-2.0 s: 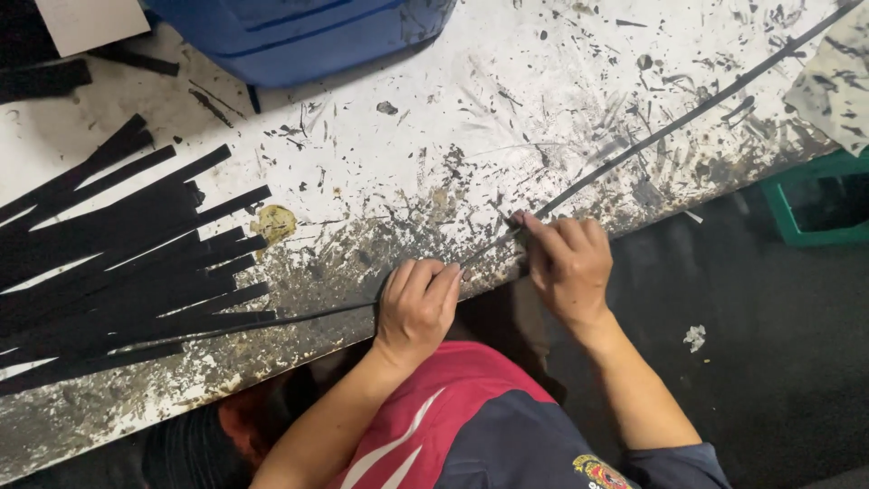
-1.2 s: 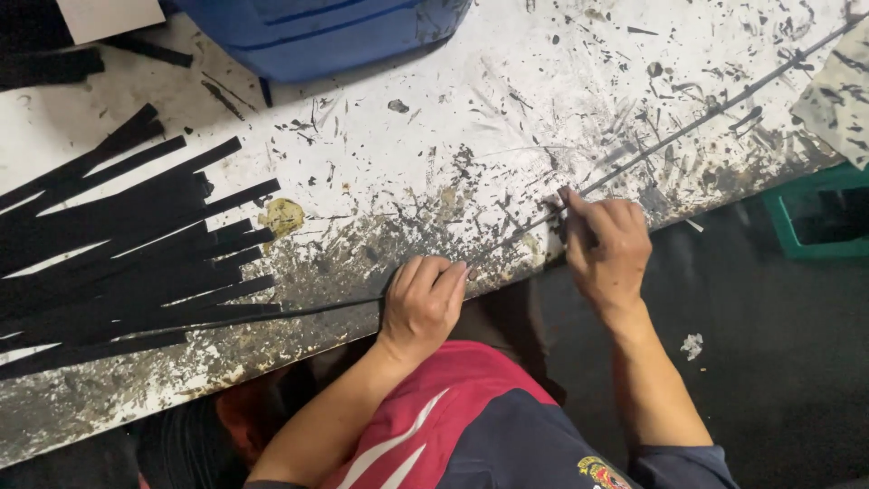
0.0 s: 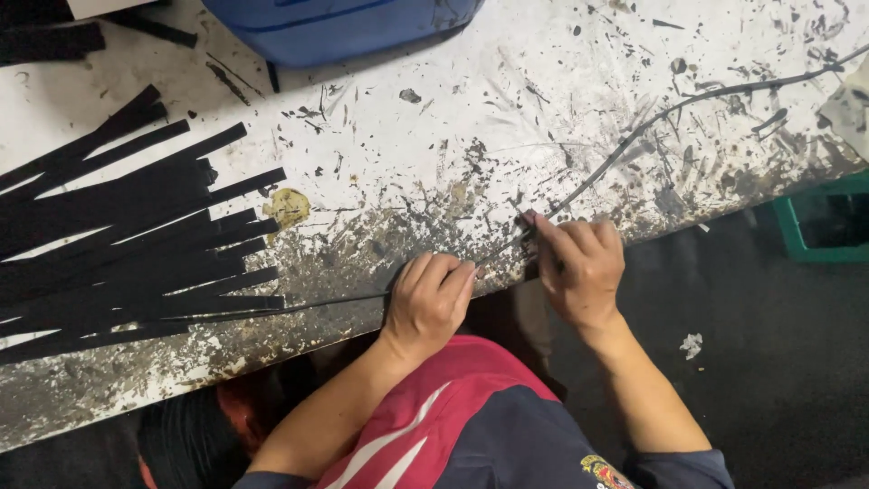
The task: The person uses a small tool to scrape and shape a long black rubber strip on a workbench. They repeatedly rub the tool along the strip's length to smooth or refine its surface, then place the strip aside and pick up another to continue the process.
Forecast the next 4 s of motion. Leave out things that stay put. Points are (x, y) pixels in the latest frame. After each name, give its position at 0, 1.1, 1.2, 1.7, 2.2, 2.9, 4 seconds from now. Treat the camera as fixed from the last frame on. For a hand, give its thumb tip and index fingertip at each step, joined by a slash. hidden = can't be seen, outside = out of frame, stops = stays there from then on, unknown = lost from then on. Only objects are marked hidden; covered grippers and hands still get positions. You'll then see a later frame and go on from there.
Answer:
long black rubber strip: (554, 212) (573, 202) (575, 196) (570, 200) (572, 184) (573, 173) (588, 164)
small dark reddish scraping tool: (530, 225) (598, 192) (568, 209) (500, 227) (481, 256) (491, 254) (574, 182)
right hand: (545, 236)/(536, 217) (606, 196)/(602, 184) (568, 213)/(563, 195) (506, 236)/(495, 215) (504, 276)/(487, 255) (518, 268)/(497, 249) (591, 188)/(579, 174)

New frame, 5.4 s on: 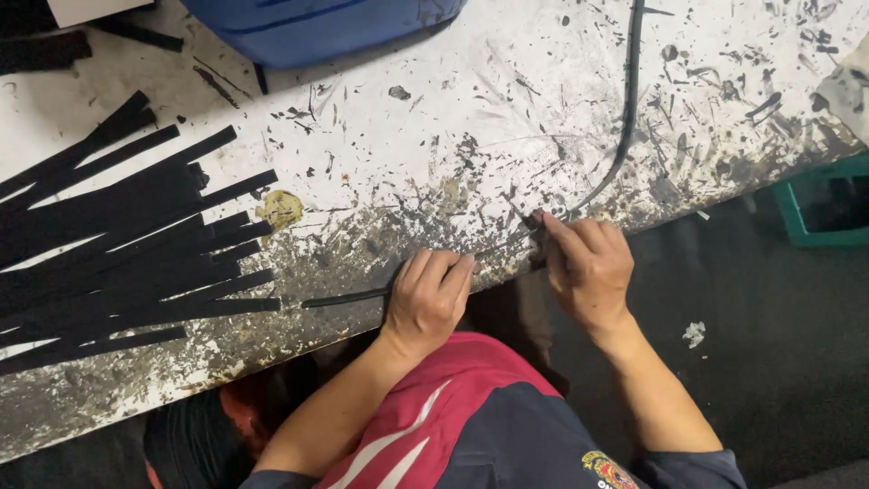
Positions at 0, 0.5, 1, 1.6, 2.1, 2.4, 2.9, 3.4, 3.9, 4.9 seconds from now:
long black rubber strip: (611, 174) (619, 163) (625, 162) (635, 161) (643, 163) (655, 157) (650, 159) (659, 152) (663, 152) (670, 176)
small dark reddish scraping tool: (536, 224) (477, 254) (544, 229) (538, 225) (556, 197) (477, 256) (502, 241) (561, 215) (539, 222) (518, 230)
right hand: (555, 234)/(544, 219) (505, 270)/(489, 248) (560, 241)/(545, 218) (554, 235)/(545, 219) (565, 205)/(554, 189) (499, 276)/(482, 249) (527, 252)/(507, 234) (577, 223)/(568, 204) (558, 238)/(548, 220) (539, 246)/(523, 223)

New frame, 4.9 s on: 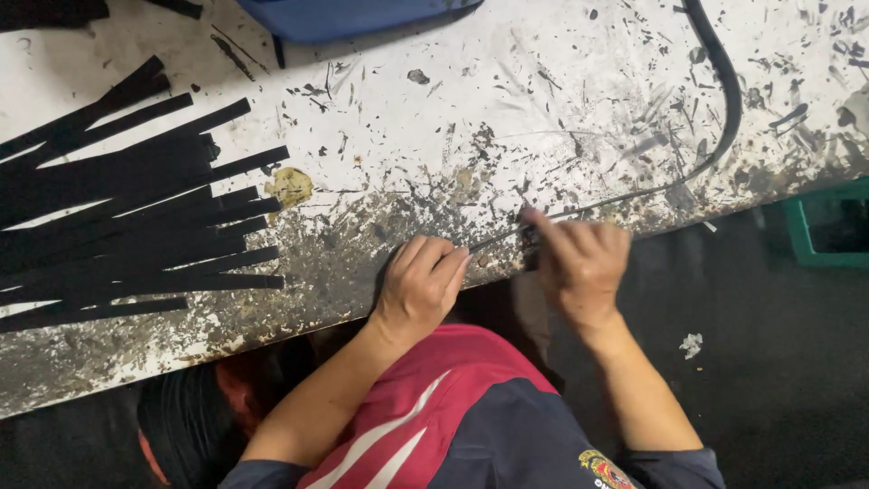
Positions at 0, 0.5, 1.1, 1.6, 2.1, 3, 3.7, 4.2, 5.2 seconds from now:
long black rubber strip: (690, 177) (700, 165) (718, 156) (719, 154) (726, 148) (674, 181) (662, 192) (663, 189) (654, 183)
small dark reddish scraping tool: (528, 223) (548, 218) (497, 234) (584, 207) (645, 194) (534, 223) (447, 260) (480, 253) (467, 253)
left hand: (465, 255)/(466, 254) (465, 253)/(464, 253) (465, 254)/(465, 252) (463, 256)/(465, 252) (464, 258)/(465, 254) (438, 269)/(437, 265) stops
right hand: (548, 240)/(535, 216) (565, 228)/(554, 211) (516, 246)/(501, 226) (600, 217)/(589, 194) (662, 198)/(655, 181) (546, 228)/(535, 211) (458, 282)/(447, 263) (500, 262)/(485, 244) (486, 261)/(469, 248)

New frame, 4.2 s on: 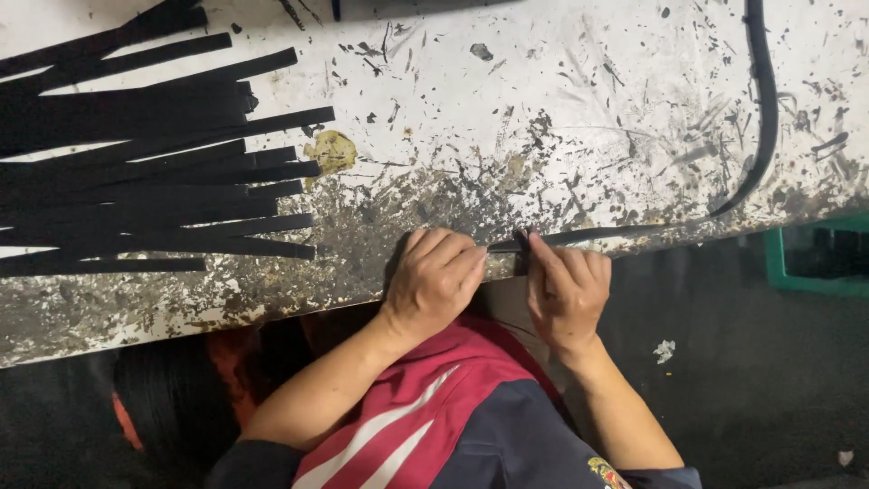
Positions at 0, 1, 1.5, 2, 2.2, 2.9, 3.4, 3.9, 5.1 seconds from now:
small dark reddish scraping tool: (524, 244) (514, 244) (505, 240) (498, 246) (486, 245) (522, 237) (525, 241) (489, 248) (485, 249)
right hand: (542, 255)/(532, 236) (533, 254)/(518, 239) (524, 254)/(509, 237) (515, 257)/(496, 244) (497, 268)/(480, 246) (534, 255)/(521, 235) (543, 256)/(530, 234) (508, 270)/(494, 243) (499, 266)/(485, 248)

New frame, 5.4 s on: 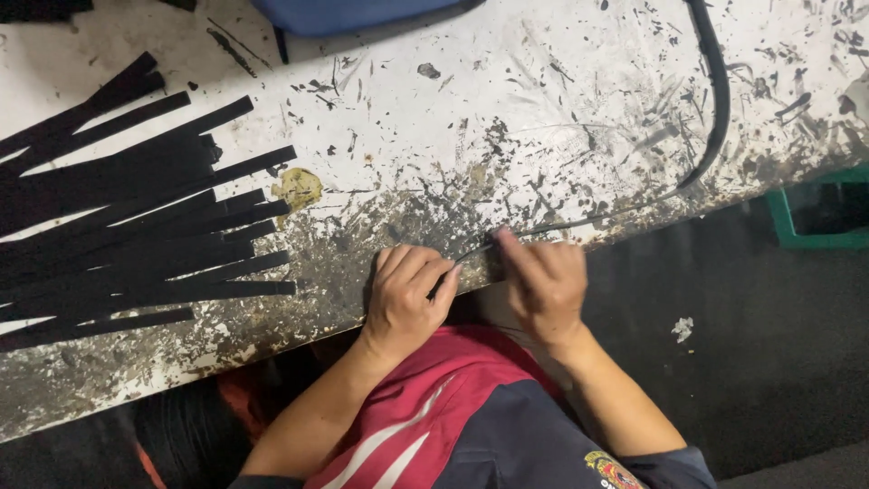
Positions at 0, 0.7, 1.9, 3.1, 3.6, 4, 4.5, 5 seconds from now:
long black rubber strip: (699, 170) (704, 158) (697, 139) (690, 149) (716, 160) (714, 167) (706, 167) (697, 169)
small dark reddish scraping tool: (500, 244) (538, 222) (532, 232) (670, 192) (548, 203) (594, 203) (589, 205) (475, 260)
left hand: (456, 266)/(451, 267) (458, 268)/(454, 267) (477, 258)/(477, 255) (483, 277)/(477, 258) (480, 242)/(485, 241) (454, 260)/(449, 255) (464, 265)/(463, 263) (457, 263)/(463, 267)
right hand: (515, 256)/(501, 234) (546, 245)/(540, 214) (546, 250)/(534, 223) (638, 186)/(682, 162) (535, 211)/(537, 185) (582, 201)/(583, 180) (578, 202)/(583, 177) (478, 287)/(467, 266)

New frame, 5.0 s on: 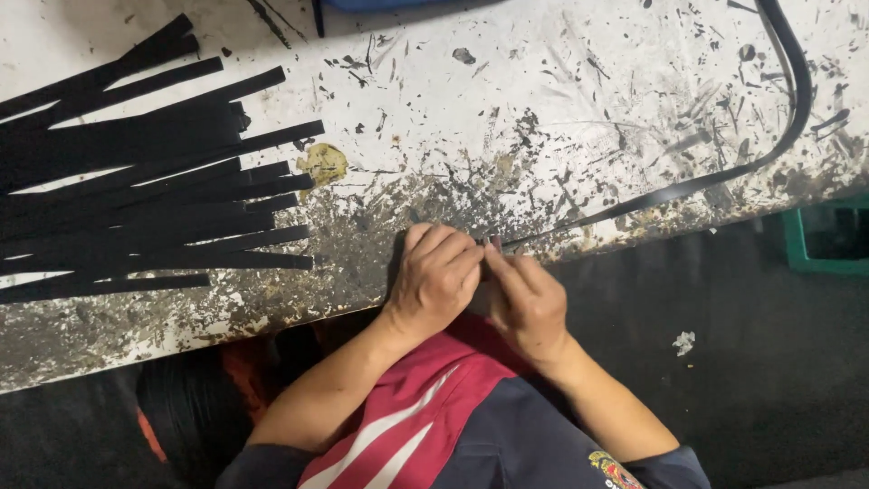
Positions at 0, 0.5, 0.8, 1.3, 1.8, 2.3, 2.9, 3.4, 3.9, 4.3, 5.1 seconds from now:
long black rubber strip: (733, 173) (729, 174) (732, 173) (733, 174) (734, 173) (746, 170) (756, 173) (761, 172) (745, 180) (731, 162) (723, 155)
small dark reddish scraping tool: (494, 250) (527, 238) (502, 259) (502, 249) (511, 242) (522, 237) (497, 249) (508, 246) (566, 221) (598, 204) (521, 229)
left hand: (478, 251)/(483, 255) (482, 253)/(485, 257) (486, 256)/(489, 260) (486, 253)/(488, 260) (483, 256)/(482, 262) (486, 256)/(481, 255) (485, 258)/(482, 259) (492, 257)/(486, 257) (471, 260)/(469, 262) (458, 254)/(456, 255) (472, 248)/(472, 248)
right hand: (495, 277)/(487, 255) (538, 256)/(527, 236) (502, 267)/(491, 245) (516, 262)/(507, 244) (528, 257)/(514, 236) (536, 251)/(524, 234) (513, 269)/(498, 252) (521, 264)/(509, 249) (561, 232)/(554, 210) (595, 212)/(596, 188) (535, 250)/(518, 226)

